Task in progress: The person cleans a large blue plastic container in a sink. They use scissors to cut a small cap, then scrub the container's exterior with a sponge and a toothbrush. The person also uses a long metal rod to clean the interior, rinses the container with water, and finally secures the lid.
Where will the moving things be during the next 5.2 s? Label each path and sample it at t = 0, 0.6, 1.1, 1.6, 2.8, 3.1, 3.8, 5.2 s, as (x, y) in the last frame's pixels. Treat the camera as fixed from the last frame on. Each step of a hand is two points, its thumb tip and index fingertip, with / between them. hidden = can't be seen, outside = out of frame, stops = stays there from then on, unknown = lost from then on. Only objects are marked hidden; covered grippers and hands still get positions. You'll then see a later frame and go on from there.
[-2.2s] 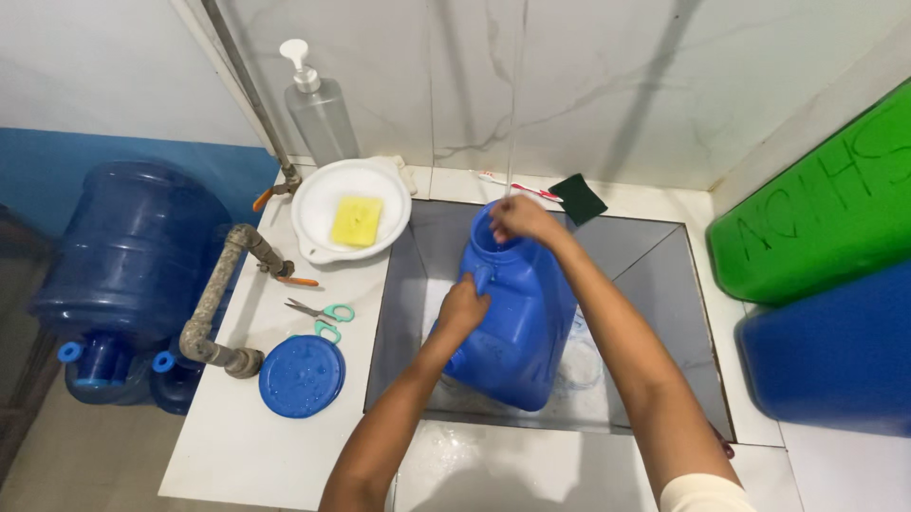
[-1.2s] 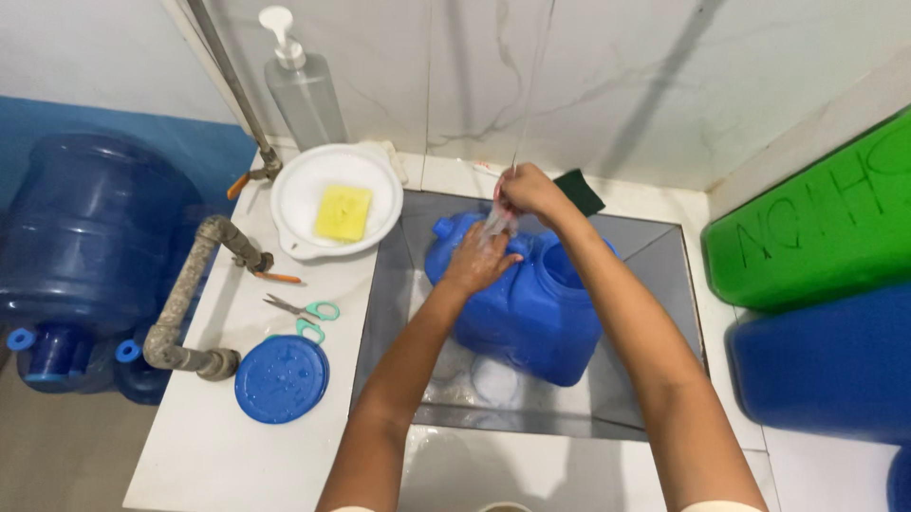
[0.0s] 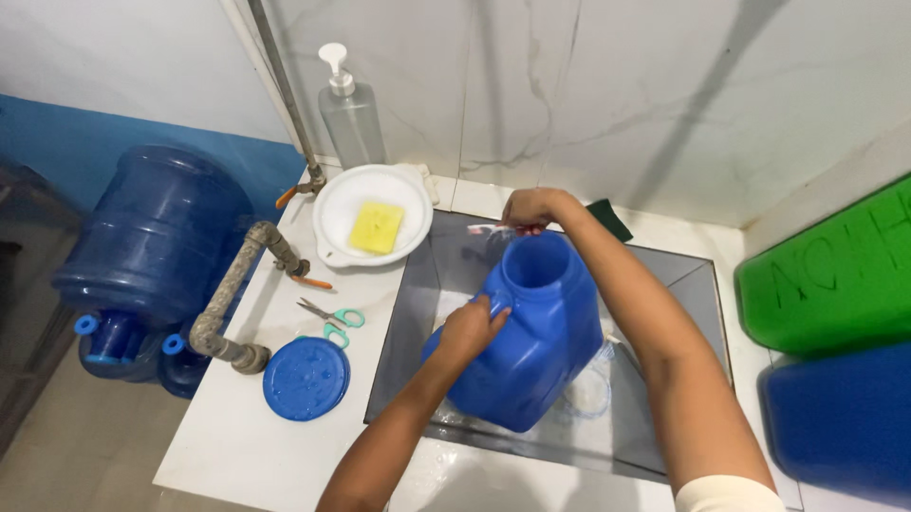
large blue plastic container: (524, 338) (515, 327) (517, 338) (516, 335) (521, 337) (519, 341) (527, 334) (479, 305)
red and white toothbrush: (504, 229) (527, 292) (547, 307) (543, 296) (520, 222) stops
left hand: (506, 312)/(484, 311) (510, 292)/(490, 289) (506, 293)/(485, 291) (500, 297)/(478, 298) (499, 303)/(477, 305) (493, 322)/(471, 310) (510, 287)/(500, 269) (383, 383)/(409, 378)
right hand: (517, 222)/(506, 228) (554, 317)/(540, 287) (565, 327)/(548, 296) (576, 329)/(550, 299) (527, 213)/(516, 231) (535, 223)/(528, 230) (526, 222)/(519, 233) (520, 130)/(528, 90)

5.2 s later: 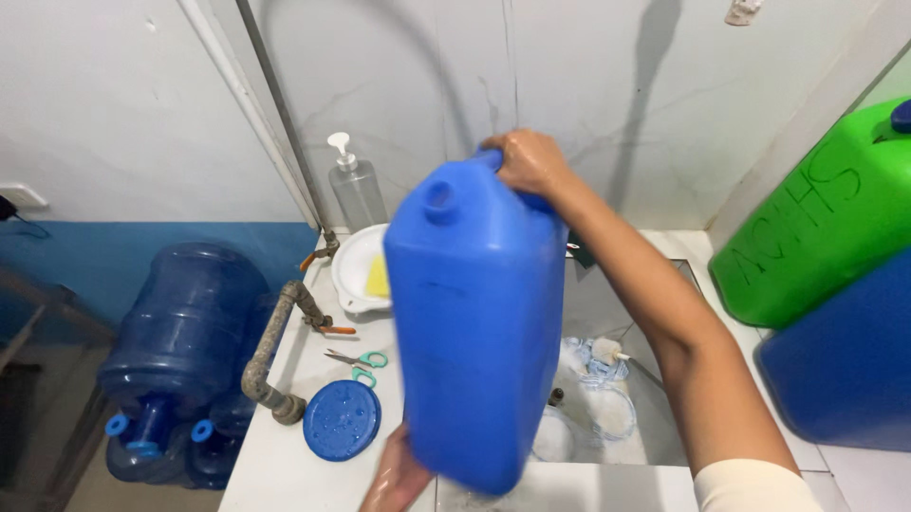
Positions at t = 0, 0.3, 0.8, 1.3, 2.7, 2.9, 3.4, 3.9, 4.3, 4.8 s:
large blue plastic container: (477, 320) (440, 295) (458, 305) (465, 331) (659, 284) (669, 305) (669, 303) (669, 307) (655, 300) (634, 305)
orange valve handle: (339, 330) (339, 330) (339, 330) (339, 330) (314, 338) (304, 310) (286, 308) (286, 311) (291, 312) (296, 318)
left hand: (406, 414)/(429, 408) (329, 422)/(360, 414) (342, 423)/(366, 416) (348, 438)/(371, 431) (326, 313)/(327, 311) (297, 297)/(300, 299) (295, 312)/(280, 303) (305, 310)/(280, 303) (315, 315)/(281, 310) (319, 320)/(287, 308)
right hand: (480, 173)/(480, 146) (474, 166)/(488, 151) (478, 172)/(496, 160) (486, 189)/(502, 183) (551, 351)/(557, 329) stops

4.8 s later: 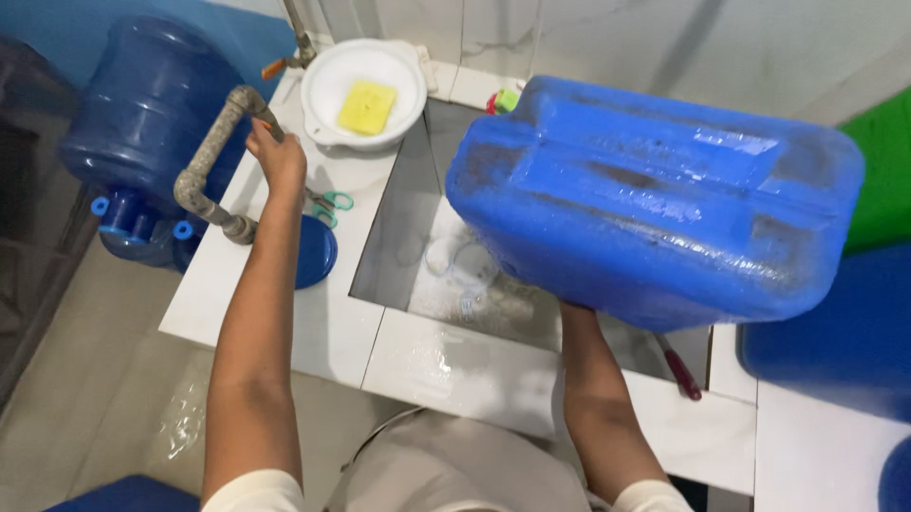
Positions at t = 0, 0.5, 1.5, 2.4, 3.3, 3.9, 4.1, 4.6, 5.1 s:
large blue plastic container: (655, 202) (657, 200) (643, 166) (532, 243) (324, 205) (380, 216) (378, 217) (393, 222) (411, 211)
dark green scouring pad: hidden hidden hidden hidden (650, 153) (571, 130) (544, 122) (551, 149) hidden
orange valve handle: (265, 128) (269, 129) (295, 156) stops
left hand: (291, 137)/(255, 113) (293, 144)/(265, 120) (417, 160)/(427, 155) (523, 221)/(525, 205) (209, 279)/(193, 250) (263, 261)/(262, 242) (268, 263)/(264, 239) (281, 256)/(277, 229) (288, 256)/(290, 230)
right hand: (546, 230)/(552, 206) (545, 229)/(554, 204) (558, 223)/(567, 206) (561, 218)/(581, 166) (657, 153)/(650, 149) (516, 198)/(485, 198) (549, 147)/(517, 150) (550, 146)/(525, 146) (523, 180)/(494, 185)

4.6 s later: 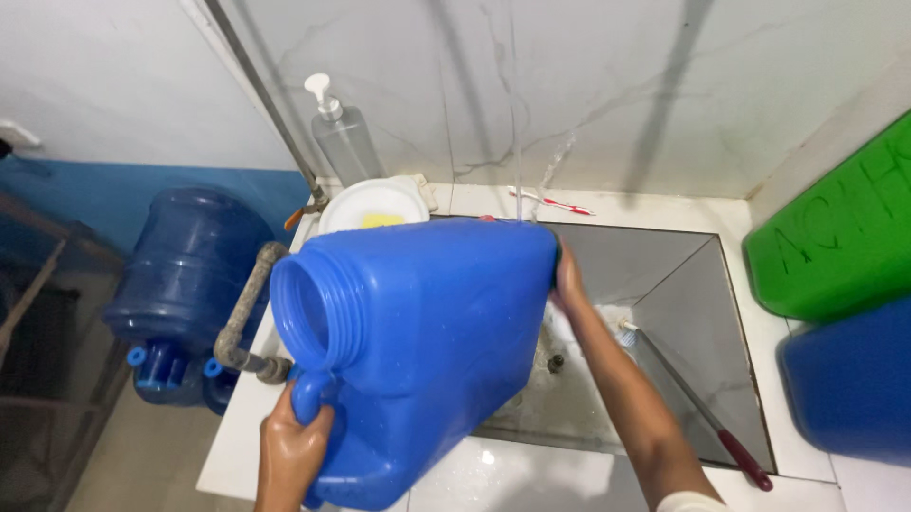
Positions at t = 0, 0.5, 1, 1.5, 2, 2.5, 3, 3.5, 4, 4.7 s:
large blue plastic container: (420, 348) (436, 337) (422, 322) (436, 346) (434, 353) (432, 338) (428, 337) (426, 335) (516, 355) (553, 311)
dark green scouring pad: (554, 249) hidden hidden hidden (552, 383) (564, 306) (565, 320) (566, 333) (672, 229) (672, 229)
left hand: (321, 400)/(316, 373) (327, 399)/(328, 373) (320, 391)/(321, 364) (336, 391)/(337, 369) (346, 396)/(345, 369) (339, 387)/(335, 359) (327, 386)/(328, 360) (334, 381)/(334, 360) (470, 365)/(470, 344) (538, 262)/(529, 248)
right hand: (553, 247)/(530, 249) (534, 278)/(507, 286) (525, 276)/(501, 284) (538, 279)/(514, 287) (549, 313)/(531, 315) (572, 274)/(546, 270) (559, 238)/(525, 243) (558, 312)/(542, 323) (590, 216)/(587, 208) (520, 225)/(516, 235)

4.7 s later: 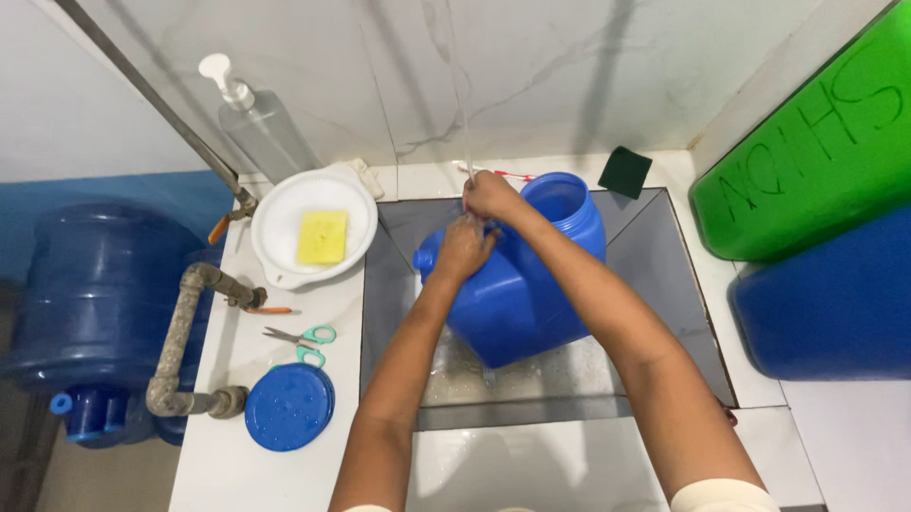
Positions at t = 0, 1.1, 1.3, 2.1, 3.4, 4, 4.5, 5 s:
large blue plastic container: (520, 282) (600, 352) (608, 345) (595, 346) stops
round blue lid: (289, 407) (289, 407) (297, 398) (414, 284) (453, 225) (457, 209) (474, 203) (461, 207)
small green cap: hidden hidden hidden (274, 381) (274, 381) (274, 381) (274, 381) (373, 298)
left hand: (497, 232)/(484, 219) (395, 330)/(397, 308) (346, 368)/(317, 330) (400, 261)/(405, 257) (452, 270)/(460, 254) (472, 227)/(474, 210) (378, 294)/(374, 279) (292, 374)/(287, 355)
right hand: (471, 196)/(469, 207) (607, 345)/(607, 341) (617, 338)/(611, 332) (464, 185)/(459, 196) (461, 182)/(459, 195) (467, 197)/(459, 192) (482, 244)/(457, 227) (472, 242)/(453, 228)

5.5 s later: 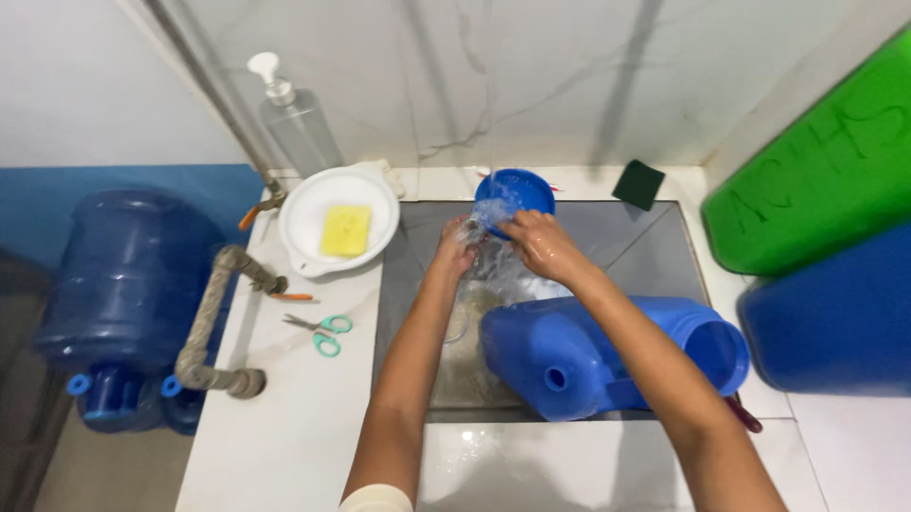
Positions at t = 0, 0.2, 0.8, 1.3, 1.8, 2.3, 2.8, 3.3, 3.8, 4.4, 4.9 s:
large blue plastic container: (601, 356) (601, 356) (601, 356) (601, 356) (601, 356) (601, 356) (601, 356) (601, 356) (573, 343) (472, 349) (471, 332)
round blue lid: (514, 203) (581, 223) (601, 258) (598, 265) (599, 264) (600, 267) (604, 267) (603, 268) (692, 231) (496, 206) (486, 177)
small green cap: (471, 233) (497, 213) (524, 273) (558, 351) (561, 354) (573, 355) (566, 347) (525, 351) (487, 355) (334, 323) (320, 320)
left hand: (473, 215)/(480, 213) (500, 206)/(498, 198) (507, 252)/(508, 253) (570, 363)/(550, 342) (555, 364)/(554, 344) (572, 368)/(576, 334) (567, 358)/(555, 346) (572, 375)/(581, 360) (563, 355)/(564, 340) (430, 340)/(413, 338) (406, 325)/(386, 325)
right hand: (517, 243)/(504, 226) (596, 214)/(592, 209) (638, 252)/(620, 248) (633, 257)/(627, 256) (634, 260)/(630, 258) (636, 263)/(631, 259) (639, 264)/(634, 258) (636, 266)/(634, 259) (712, 242)/(717, 224) (514, 242)/(491, 236) (493, 211)/(486, 196)

